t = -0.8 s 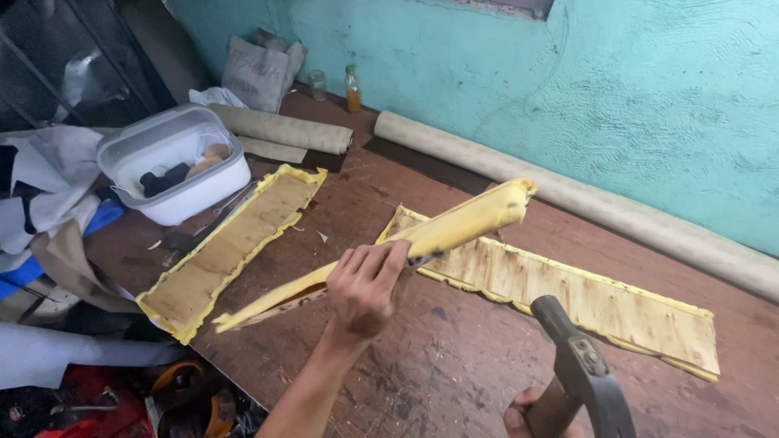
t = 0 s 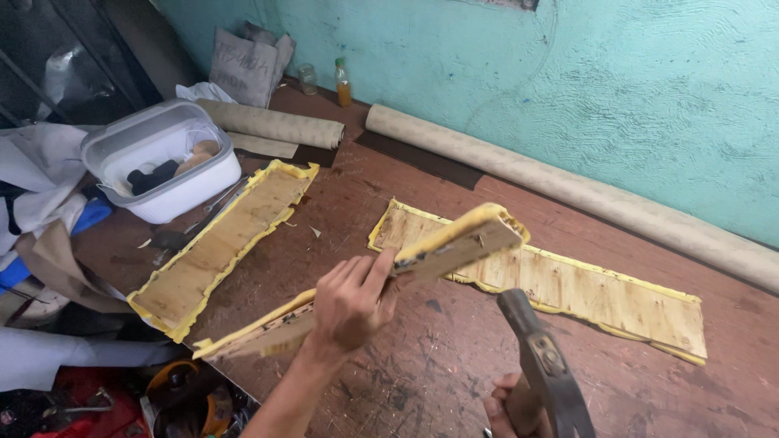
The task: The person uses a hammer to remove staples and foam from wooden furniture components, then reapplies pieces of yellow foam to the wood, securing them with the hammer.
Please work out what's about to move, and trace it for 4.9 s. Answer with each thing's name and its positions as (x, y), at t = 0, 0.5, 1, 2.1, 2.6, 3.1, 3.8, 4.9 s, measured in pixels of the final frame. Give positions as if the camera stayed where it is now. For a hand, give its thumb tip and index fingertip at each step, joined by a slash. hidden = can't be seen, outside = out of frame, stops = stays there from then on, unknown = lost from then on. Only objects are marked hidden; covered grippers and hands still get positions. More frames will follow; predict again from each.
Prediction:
wooden panel with yellow foam: (383, 282) (375, 326) (325, 367) (239, 306) (245, 306) (244, 309) (238, 344) (281, 359)
claw hammer with wooden handle: (536, 377) (561, 386) hidden (414, 399) (403, 384) (412, 375) (467, 363) (484, 367)
left hand: (403, 275)/(392, 246) (350, 309)/(332, 293) (292, 319)/(316, 308) (344, 352)/(340, 324) (348, 347)/(343, 318) (349, 349)/(343, 321) (356, 308)/(331, 302) (363, 302)/(332, 304)

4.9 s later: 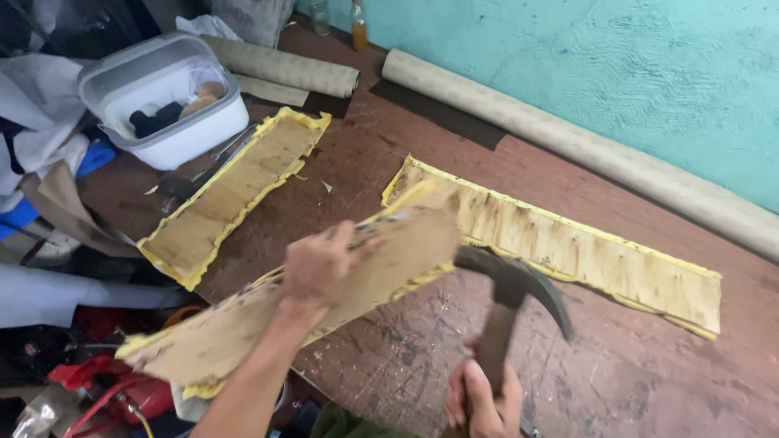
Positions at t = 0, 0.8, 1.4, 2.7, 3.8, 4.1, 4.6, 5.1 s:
wooden panel with yellow foam: (298, 298) (387, 279) (439, 270) (413, 203) (456, 212) (474, 210) (476, 204) (483, 230)
claw hammer with wooden handle: (497, 335) (503, 367) (548, 360) (458, 234) (490, 280) (550, 266) (577, 227) (625, 224)
left hand: (387, 254)/(353, 252) (416, 288)/(394, 260) (450, 281)/(428, 258) (379, 234)/(368, 227) (418, 249)/(403, 225) (445, 257)/(434, 234) (449, 245)/(439, 220) (464, 256)/(454, 236)
right hand: (480, 373)/(479, 352) (530, 430)/(515, 384) (592, 429)/(570, 359) (535, 307)/(553, 269) (561, 329)/(603, 347) (638, 309)/(704, 322) (680, 288)/(778, 287) (739, 316)/outside

